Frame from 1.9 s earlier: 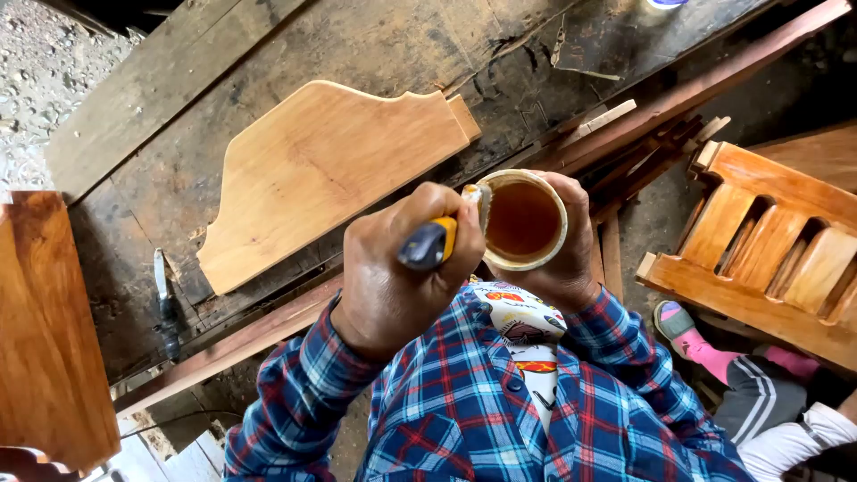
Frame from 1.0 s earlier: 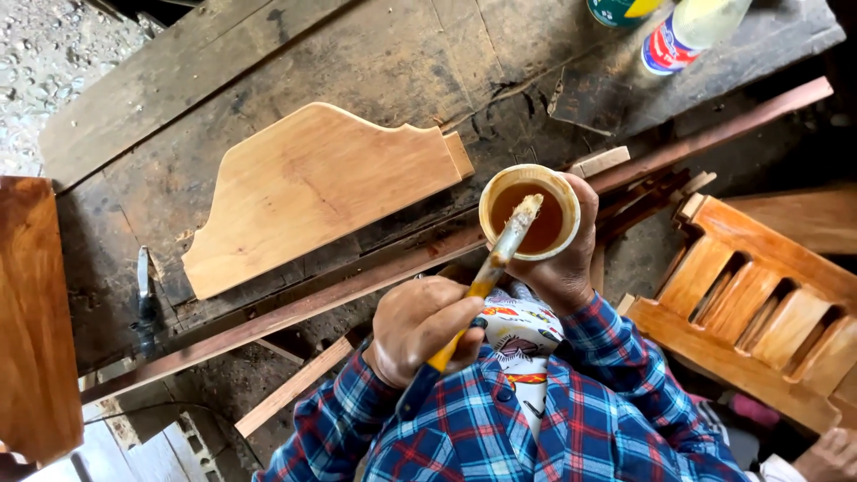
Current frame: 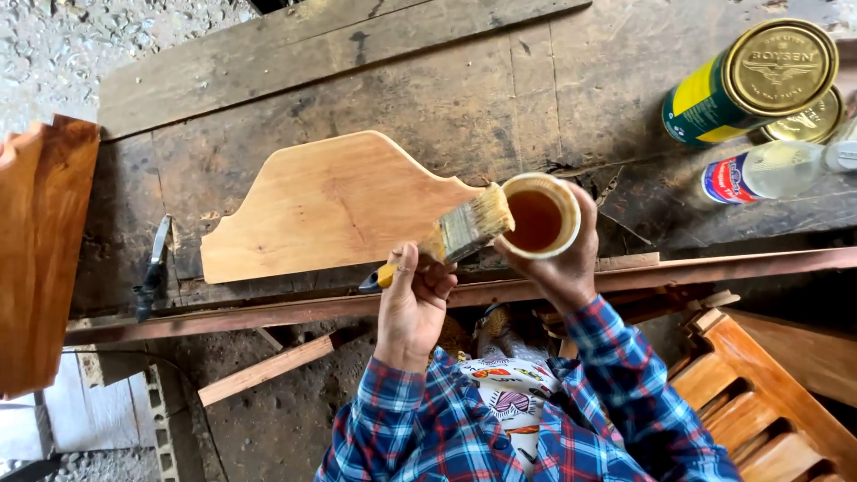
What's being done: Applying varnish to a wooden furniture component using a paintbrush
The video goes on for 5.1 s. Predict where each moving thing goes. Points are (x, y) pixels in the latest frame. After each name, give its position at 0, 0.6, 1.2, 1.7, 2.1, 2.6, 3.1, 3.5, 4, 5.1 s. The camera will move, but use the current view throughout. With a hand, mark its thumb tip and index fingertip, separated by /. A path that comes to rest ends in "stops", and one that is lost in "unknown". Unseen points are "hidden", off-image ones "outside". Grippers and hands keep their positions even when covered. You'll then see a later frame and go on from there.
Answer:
yellow and black paintbrush: (434, 244) (389, 246) (420, 230) (378, 234) (403, 231) (425, 235) (429, 233) (368, 241) (373, 242) (419, 241)
white plastic varnish cup: (537, 217) (584, 110) (564, 148) stops
left hand: (408, 251)/(415, 253) (374, 253)/(377, 239) (415, 229)/(417, 217) (373, 234)/(375, 224) (405, 228)/(406, 219) (436, 234)/(428, 222) (446, 232)/(437, 222) (374, 238)/(372, 229) (383, 241)/(378, 232) (432, 237)/(427, 228)
right hand: (495, 243)/(560, 186) (560, 134)/(632, 91) (579, 151)/(688, 118) (676, 260)/(698, 258) (672, 269)/(673, 271) (545, 215)/(538, 204) (509, 235)/(514, 214) (505, 237)/(508, 220) stops

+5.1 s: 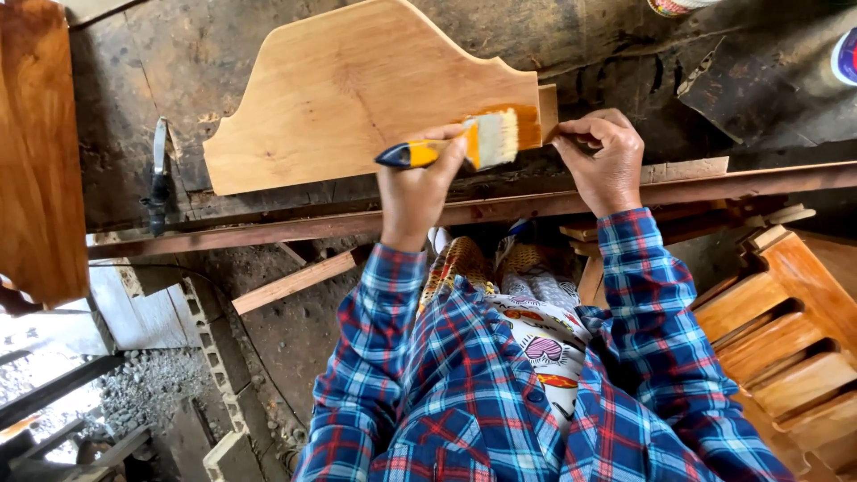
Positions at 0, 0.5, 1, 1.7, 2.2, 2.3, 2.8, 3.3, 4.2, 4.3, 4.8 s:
yellow and black paintbrush: (455, 146) (475, 131) (429, 116) (452, 97) (407, 92) (443, 88) (420, 98) (441, 101) (470, 151) (447, 152) (434, 143)
left hand: (471, 141)/(465, 130) (495, 127)/(491, 116) (444, 114)/(446, 102) (463, 89)/(468, 84) (415, 83)/(417, 80) (452, 80)/(457, 75) (426, 87)/(431, 85) (445, 93)/(449, 93) (478, 146)/(479, 142) (453, 147)/(455, 142) (439, 133)/(442, 134)

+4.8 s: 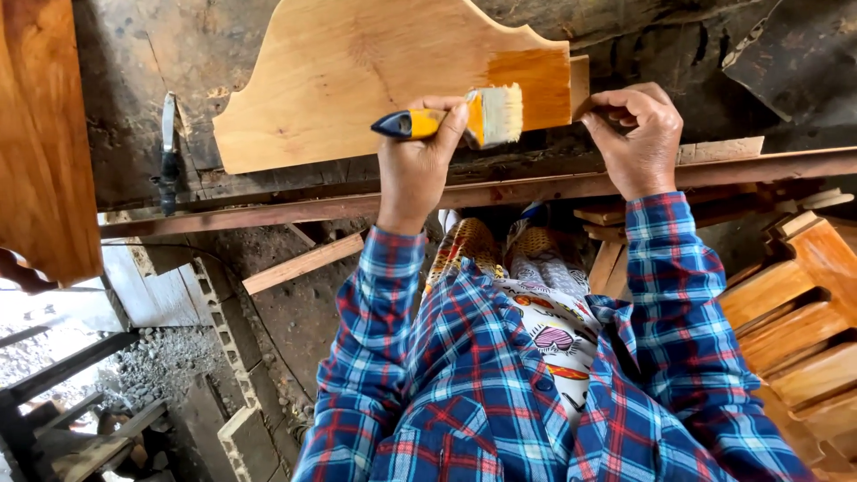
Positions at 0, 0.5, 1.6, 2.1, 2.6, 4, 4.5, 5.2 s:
yellow and black paintbrush: (457, 120) (436, 126) (405, 136) (379, 132) (336, 139) (422, 92) (352, 97) (441, 52)
left hand: (462, 109)/(465, 111) (437, 115)/(438, 117) (407, 124)/(407, 127) (378, 123)/(378, 122) (337, 124)/(337, 134) (427, 82)/(428, 85) (354, 83)/(351, 91) (443, 33)/(442, 36)

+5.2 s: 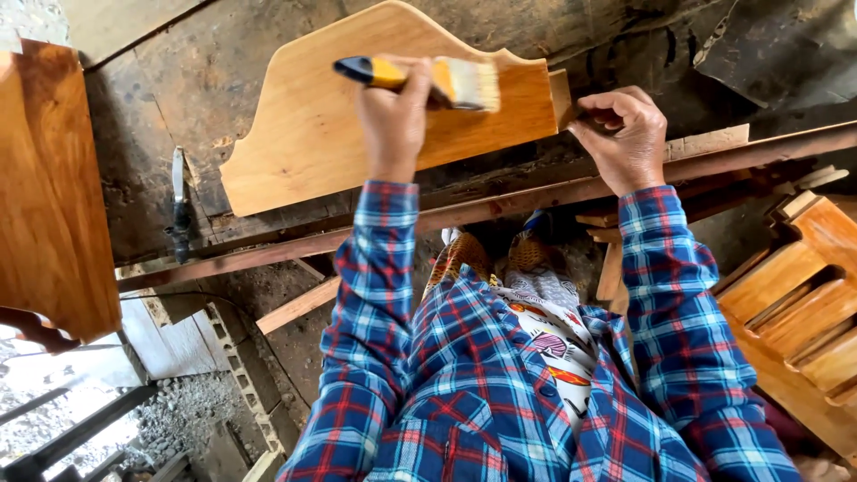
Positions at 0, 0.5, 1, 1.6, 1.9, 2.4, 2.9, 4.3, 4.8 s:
yellow and black paintbrush: (424, 80) (449, 76) (478, 80) (461, 76) (426, 79) (467, 74) (437, 87) (401, 154) (450, 133)
left hand: (424, 63)/(424, 66) (450, 64)/(450, 67) (485, 70)/(481, 74) (468, 68)/(464, 69) (424, 67)/(420, 72) (473, 65)/(472, 70) (441, 78)/(436, 79) (404, 149)/(402, 150) (454, 128)/(457, 128)

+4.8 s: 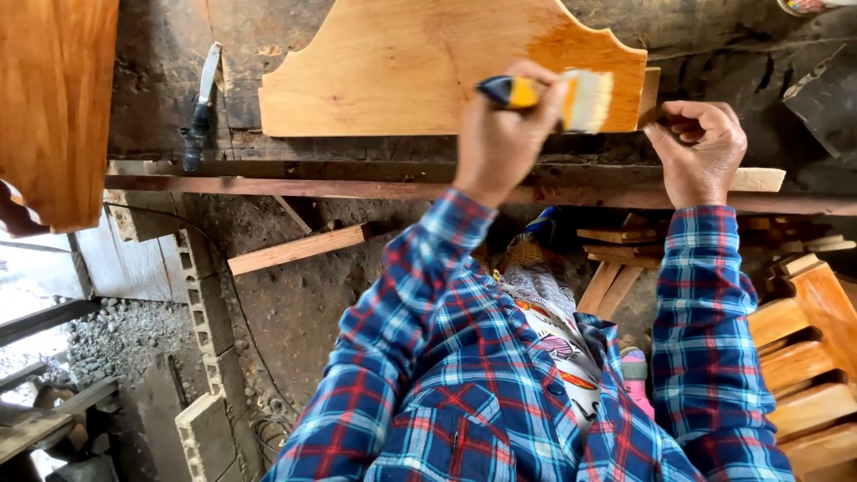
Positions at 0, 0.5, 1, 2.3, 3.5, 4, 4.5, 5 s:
yellow and black paintbrush: (552, 96) (446, 105) (447, 116) (392, 112) (375, 114) (436, 82) (367, 80) (395, 80)
left hand: (561, 91)/(559, 93) (451, 96)/(445, 99) (455, 111)/(450, 108) (394, 97)/(393, 110) (379, 104)/(379, 111) (447, 76)/(447, 82) (373, 66)/(374, 78) (399, 68)/(399, 77)
right hand: (649, 123)/(665, 110) (647, 121)/(661, 109) (645, 126)/(660, 107) (658, 110)/(661, 97) (660, 120)/(658, 99) (659, 120)/(662, 99) (656, 117)/(667, 90) (658, 121)/(669, 95)

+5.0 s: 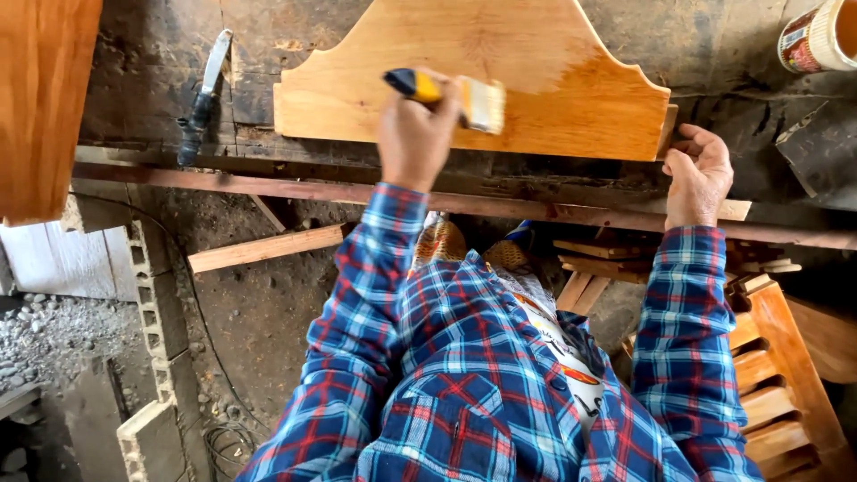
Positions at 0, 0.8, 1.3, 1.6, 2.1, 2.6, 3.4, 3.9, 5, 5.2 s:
yellow and black paintbrush: (447, 95) (471, 93) (539, 107) (402, 99) (436, 132) (461, 141) (434, 137) (405, 139) (327, 123) (388, 103)
left hand: (454, 84)/(450, 92) (479, 88)/(477, 86) (554, 101)/(550, 107) (406, 88)/(399, 93) (444, 127)/(440, 125) (474, 138)/(470, 145) (444, 132)/(440, 143) (413, 134)/(411, 140) (332, 112)/(329, 119) (395, 92)/(393, 99)

